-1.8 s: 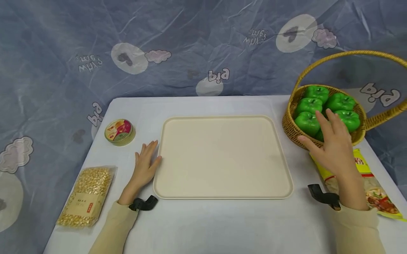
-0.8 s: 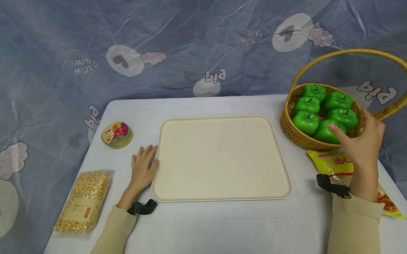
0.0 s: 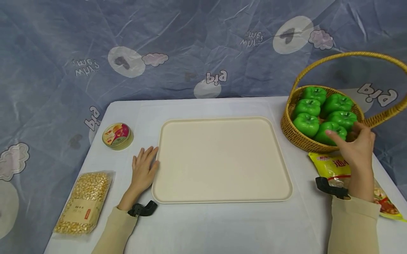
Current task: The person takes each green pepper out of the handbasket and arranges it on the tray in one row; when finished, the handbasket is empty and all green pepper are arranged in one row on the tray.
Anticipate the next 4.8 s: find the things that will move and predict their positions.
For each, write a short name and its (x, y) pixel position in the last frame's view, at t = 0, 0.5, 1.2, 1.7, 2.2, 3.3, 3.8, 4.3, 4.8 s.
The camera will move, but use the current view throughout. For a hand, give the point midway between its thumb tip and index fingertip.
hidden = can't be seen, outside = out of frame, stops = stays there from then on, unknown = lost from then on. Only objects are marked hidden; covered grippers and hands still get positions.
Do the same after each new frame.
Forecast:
green bell pepper: (331, 133) (331, 133) (331, 133) (341, 126) (312, 116) (186, 128) (164, 132) (163, 135) (162, 137)
right hand: (348, 127) (344, 130) (343, 131) (357, 123) (324, 111) (189, 127) (167, 132) (166, 134) (166, 136)

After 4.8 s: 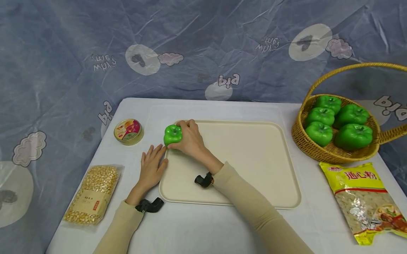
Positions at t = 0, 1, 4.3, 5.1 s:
right hand: (176, 135) (176, 135) (331, 128) (332, 129)

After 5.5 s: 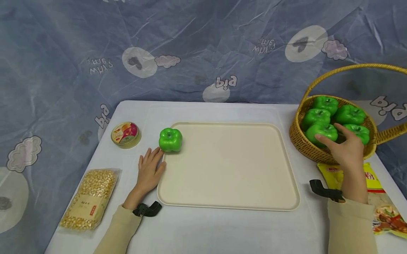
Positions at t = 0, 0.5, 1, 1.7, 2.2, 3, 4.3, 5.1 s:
green bell pepper: (321, 134) (324, 127) (281, 128) (221, 130) (198, 135) (193, 139) stops
right hand: (335, 128) (337, 121) (290, 124) (227, 129) (203, 134) (197, 137) (195, 138) (220, 134)

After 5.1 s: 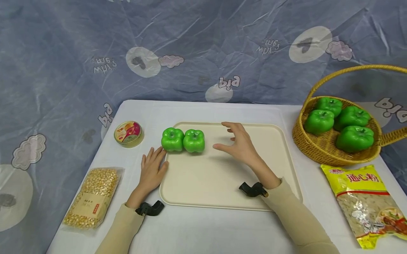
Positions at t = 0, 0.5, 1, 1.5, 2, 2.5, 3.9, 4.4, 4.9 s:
green bell pepper: (319, 121) (319, 121) (319, 121) (319, 121) (319, 121) (319, 121) (320, 121) (320, 120) (328, 114)
right hand: (223, 134) (282, 125) (335, 109) (342, 106) (337, 109) (335, 111) (331, 115) (332, 115) (340, 111)

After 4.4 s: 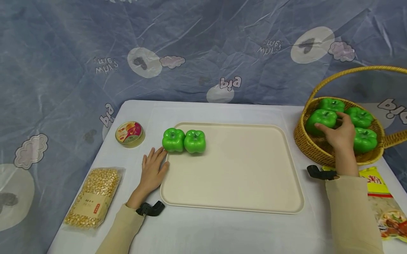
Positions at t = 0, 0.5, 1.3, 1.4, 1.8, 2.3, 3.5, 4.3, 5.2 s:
green bell pepper: (322, 121) (330, 115) (282, 129) (273, 131) (242, 137) (223, 141) (218, 142) stops
right hand: (335, 116) (342, 112) (293, 125) (284, 128) (251, 134) (231, 138) (224, 140) (241, 139) (348, 121)

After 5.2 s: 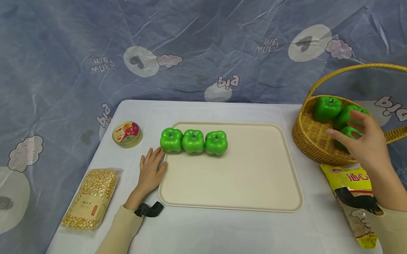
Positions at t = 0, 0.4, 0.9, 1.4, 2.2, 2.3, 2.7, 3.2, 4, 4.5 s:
green bell pepper: (348, 138) (348, 138) (348, 138) (348, 138) (348, 138) (348, 138) (354, 138) (353, 138) (356, 130) (338, 124)
right hand: (346, 119) (379, 117) (377, 121) (375, 123) (367, 126) (366, 127) (367, 130) (366, 131) (369, 124) (351, 117)

